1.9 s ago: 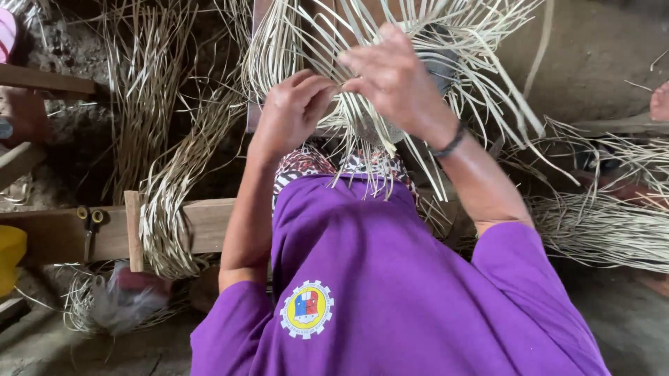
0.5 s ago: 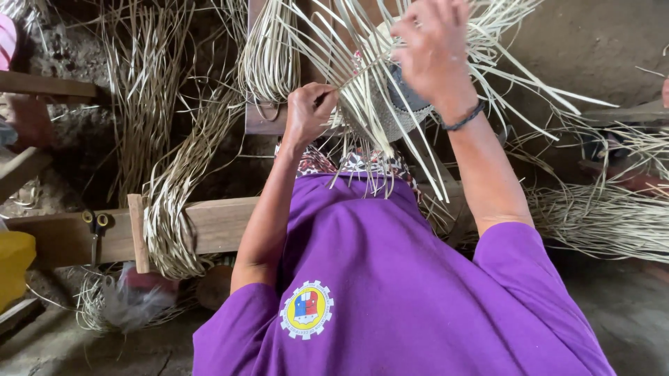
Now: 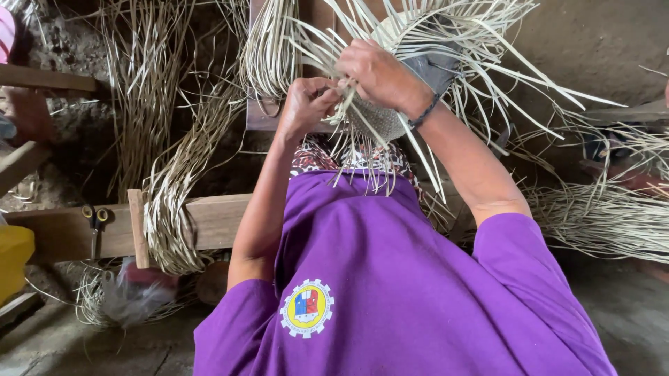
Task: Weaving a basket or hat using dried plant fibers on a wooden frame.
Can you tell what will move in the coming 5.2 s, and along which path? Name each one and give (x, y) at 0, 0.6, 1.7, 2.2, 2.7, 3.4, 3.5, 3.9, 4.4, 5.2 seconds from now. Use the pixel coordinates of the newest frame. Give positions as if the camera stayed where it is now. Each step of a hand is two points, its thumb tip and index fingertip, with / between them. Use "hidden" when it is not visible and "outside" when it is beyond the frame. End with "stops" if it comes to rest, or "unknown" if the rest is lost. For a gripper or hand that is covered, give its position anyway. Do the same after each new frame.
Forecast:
left hand: (344, 88)/(344, 99) (337, 93)/(336, 98) (344, 89)/(343, 105) (348, 88)/(346, 96) (352, 83)/(352, 96) (354, 76)/(355, 88) (353, 74)/(345, 94) (364, 68)/(363, 79) (366, 73)/(370, 74) (363, 63)/(367, 77)
right hand: (340, 84)/(345, 82) (349, 75)/(349, 79) (343, 80)/(342, 81) (345, 81)/(342, 75) (346, 84)/(349, 73) (356, 75)/(361, 65) (362, 73)/(361, 73) (359, 69)/(363, 59) (363, 65)/(363, 60) (372, 74)/(383, 75)

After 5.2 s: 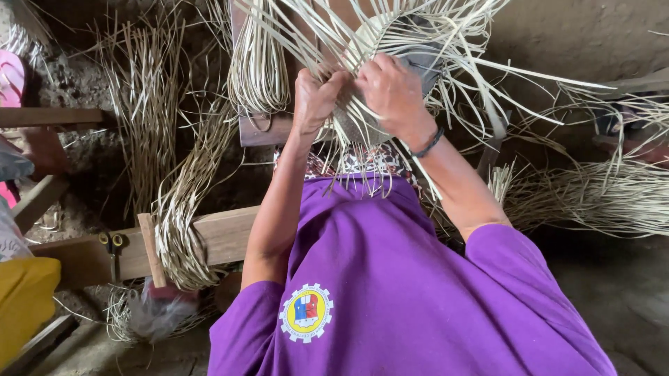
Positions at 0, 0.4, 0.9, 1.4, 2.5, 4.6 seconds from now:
left hand: (343, 71)/(348, 85) (345, 60)/(340, 89) (352, 67)/(353, 77) (351, 65)/(350, 72) (353, 76)/(348, 78) (275, 120)/(280, 124)
right hand: (355, 81)/(366, 80) (357, 91)/(359, 79) (369, 106)/(369, 97) (425, 164)/(423, 162) (487, 107)/(473, 111) (404, 25)/(391, 27)

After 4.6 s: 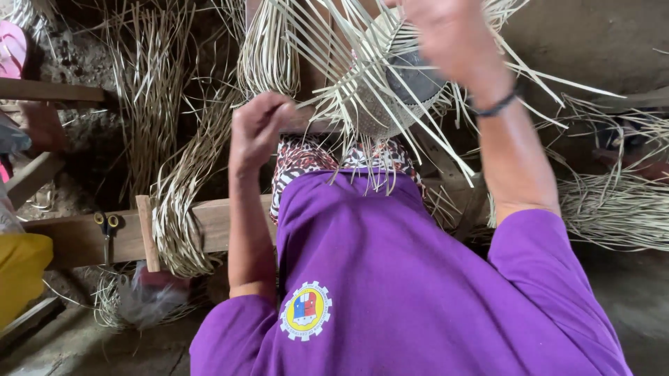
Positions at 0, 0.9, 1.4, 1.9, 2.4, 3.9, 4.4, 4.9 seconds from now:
single long dried fiber strip: hidden hidden hidden hidden hidden hidden (354, 52) (327, 66)
left hand: (288, 107)/(292, 113) (278, 91)/(291, 96) (336, 87)/(333, 98) (288, 109)/(295, 110) (221, 137)/(224, 138) (247, 87)/(250, 91) (283, 109)/(288, 109) (317, 143)/(300, 151)
right hand: (426, 20)/(413, 20) (351, 68)/(361, 72) (351, 68)/(360, 70) (397, 2)/(401, 21) outside unknown

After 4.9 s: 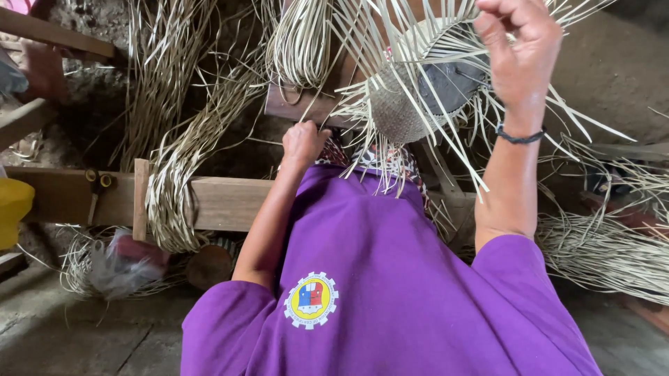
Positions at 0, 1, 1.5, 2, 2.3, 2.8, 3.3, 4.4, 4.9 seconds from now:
single long dried fiber strip: (361, 52) (424, 30) (441, 11) (452, 25) (431, 30) (408, 62) (405, 63) hidden hidden
left hand: (330, 130)/(311, 136) (375, 41)/(386, 26) (344, 53)/(351, 52) (391, 45)/(385, 70) (403, 68)/(395, 70) (356, 91)/(356, 95) (367, 79)/(357, 98) (365, 78)/(356, 89) (358, 81)/(360, 75)
right hand: (478, 16)/(478, 9) (406, 37)/(397, 52) (465, 3)/(458, 7) (469, 16)/(458, 23) (452, 22)/(444, 24) (379, 71)/(381, 72) (384, 70)/(385, 76) (363, 71)/(373, 68) (365, 72)/(376, 70)

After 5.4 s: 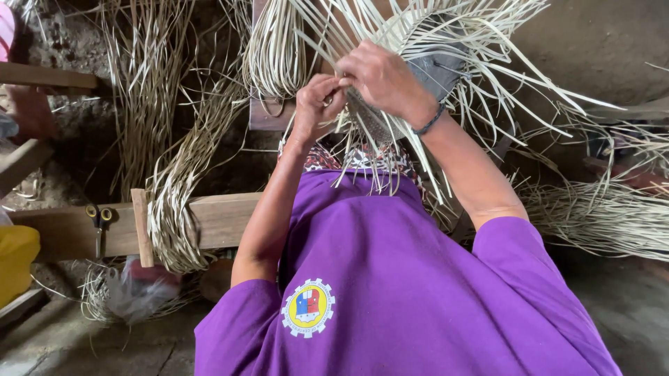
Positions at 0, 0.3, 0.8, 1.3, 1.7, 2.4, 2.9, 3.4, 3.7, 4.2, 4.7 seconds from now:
partly woven fiber basket on a round grey mold: (406, 73) (411, 74) (411, 74) (412, 73) (414, 73) (419, 67) (420, 77) (416, 80) (417, 74) (412, 70) (411, 66)
left hand: (345, 89)/(348, 90) (348, 87)/(353, 92) (354, 79)/(352, 91) (355, 77)/(350, 92) (363, 74)/(364, 81) (372, 68)/(367, 78) (360, 67)/(356, 79) (360, 67)/(357, 83) (366, 60)/(365, 54) (381, 62)/(358, 79) (384, 67)/(371, 66)
right hand: (343, 80)/(345, 79) (358, 82)/(347, 85) (370, 73)/(354, 82) (367, 80)/(354, 76) (354, 70)/(353, 66) (365, 97)/(368, 95) (407, 142)/(402, 140) (406, 146)/(409, 154) (427, 183)/(435, 182) (537, 147)/(525, 147) (388, 128)/(388, 99)

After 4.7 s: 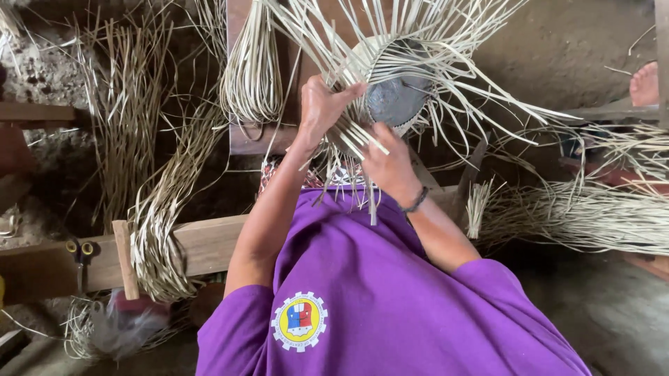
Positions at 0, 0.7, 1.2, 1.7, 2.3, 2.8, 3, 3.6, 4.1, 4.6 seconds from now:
partly woven fiber basket on a round grey mold: (383, 90) (386, 93) (383, 95) (379, 98) stops
left hand: (357, 91)/(346, 91) (363, 86)/(343, 97) (319, 75)/(310, 105) (317, 105)/(313, 116) (319, 105)/(313, 128) (318, 107)/(322, 118) (318, 107)/(324, 111) (306, 101)/(311, 97) (317, 107)/(324, 109) (326, 100)/(329, 105)
right hand: (367, 148)/(364, 121) (358, 74)/(366, 84) (287, 149)/(279, 153) (342, 95)/(318, 105) (381, 91)/(381, 50) (310, 84)/(314, 93) (316, 96)/(324, 96) (325, 81)/(332, 97) (325, 114)/(319, 109) (325, 102)/(327, 103)

